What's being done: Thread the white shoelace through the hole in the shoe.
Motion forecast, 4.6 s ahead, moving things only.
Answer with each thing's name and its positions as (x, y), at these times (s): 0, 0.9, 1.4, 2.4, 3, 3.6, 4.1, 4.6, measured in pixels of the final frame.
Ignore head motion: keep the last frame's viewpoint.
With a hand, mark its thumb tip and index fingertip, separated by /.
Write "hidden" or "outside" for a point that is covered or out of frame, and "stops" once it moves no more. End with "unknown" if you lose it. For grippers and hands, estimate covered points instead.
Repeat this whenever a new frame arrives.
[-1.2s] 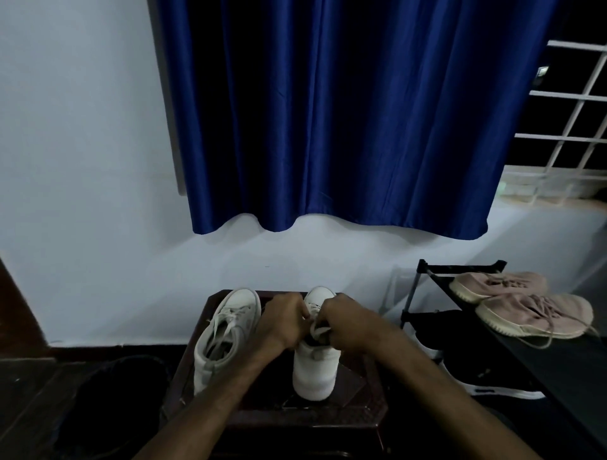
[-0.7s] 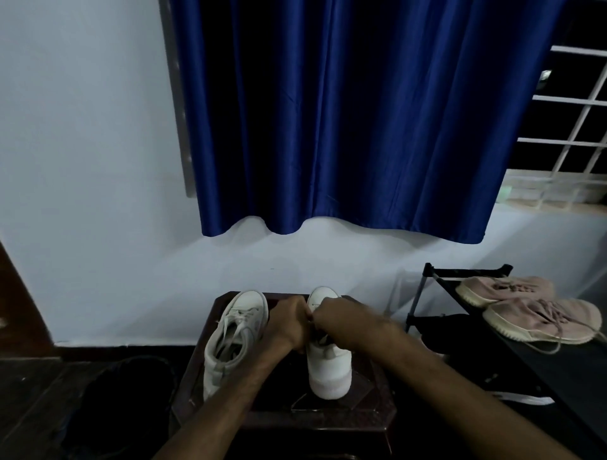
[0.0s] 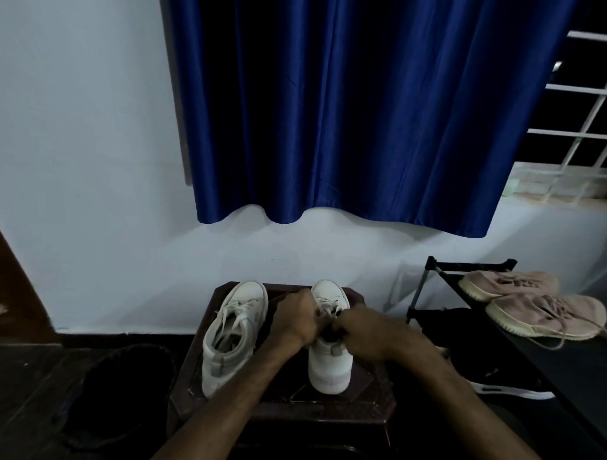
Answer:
white lace-up sneaker: (233, 336) (240, 335) (271, 332) (527, 243) outside outside (606, 339) outside
white lace-up sneaker: (329, 337) (318, 332) (316, 333) outside outside outside outside outside
left hand: (330, 313)/(314, 315) (259, 359)/(253, 343) (283, 368)/(281, 344) (499, 308)/(500, 309) (576, 364)/(585, 371) (585, 371)/(604, 368) (571, 361)/(595, 368) outside
right hand: (337, 341)/(327, 340) (299, 335)/(311, 320) (311, 362)/(303, 327) (549, 350)/(534, 333) outside outside (601, 422)/outside outside

